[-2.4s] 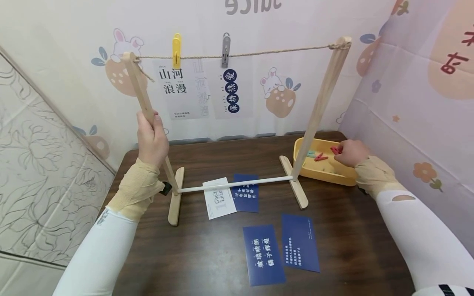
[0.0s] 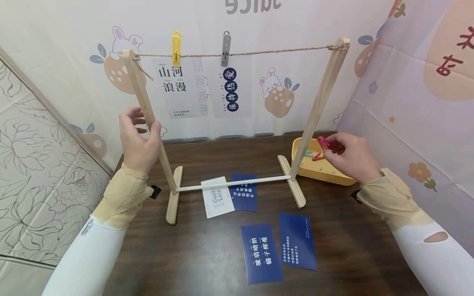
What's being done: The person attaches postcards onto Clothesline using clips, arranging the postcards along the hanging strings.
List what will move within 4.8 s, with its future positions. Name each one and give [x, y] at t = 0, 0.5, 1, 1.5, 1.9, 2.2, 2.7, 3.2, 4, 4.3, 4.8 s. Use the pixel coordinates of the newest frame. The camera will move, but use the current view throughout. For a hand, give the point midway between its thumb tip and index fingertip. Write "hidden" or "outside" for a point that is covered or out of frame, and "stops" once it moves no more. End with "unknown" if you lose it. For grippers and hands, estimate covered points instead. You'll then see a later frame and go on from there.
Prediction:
red clothespin: [324, 144] [312, 152] [294, 161] [280, 169] [271, 175] [262, 181] [253, 189] [252, 190] [251, 188] [253, 188] [255, 189]
left hand: [155, 113] [157, 129] [185, 139] [216, 159] [230, 172] [241, 183] [252, 194] [252, 195] [240, 188] [235, 193] [230, 208]
right hand: [334, 147] [322, 156] [304, 166] [291, 174] [282, 180] [274, 186] [264, 192] [261, 194] [265, 190] [268, 192] [269, 194]

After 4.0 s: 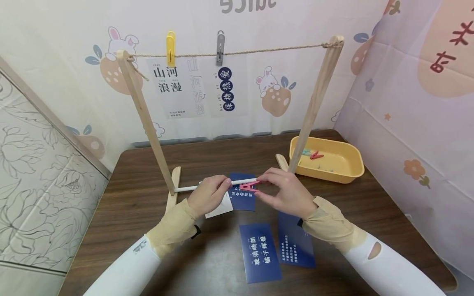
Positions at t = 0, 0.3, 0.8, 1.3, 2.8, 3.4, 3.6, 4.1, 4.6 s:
red clothespin: [248, 187] [250, 187] [252, 188] [252, 189] [254, 188] [255, 188] [255, 188] [255, 186] [261, 176]
white Good Luck postcard: [218, 200] [218, 200] [217, 195] [214, 207] [210, 218] [210, 219] [209, 220] [213, 212] [218, 196]
left hand: [237, 187] [233, 193] [229, 207] [220, 219] [215, 212] [214, 213] [213, 210] [213, 202] [219, 188]
right hand: [263, 189] [265, 191] [267, 193] [266, 193] [268, 193] [269, 193] [268, 193] [270, 190] [275, 178]

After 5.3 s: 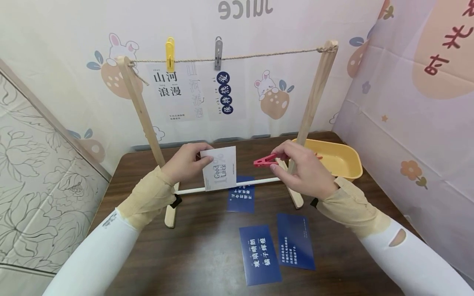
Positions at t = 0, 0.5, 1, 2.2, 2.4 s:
red clothespin: [264, 161] [268, 149] [272, 125] [268, 63] [267, 54]
white Good Luck postcard: [219, 169] [226, 155] [235, 135] [249, 99] [252, 93]
left hand: [220, 158] [227, 145] [233, 123] [243, 78] [246, 73]
right hand: [279, 164] [283, 152] [288, 128] [285, 64] [285, 55]

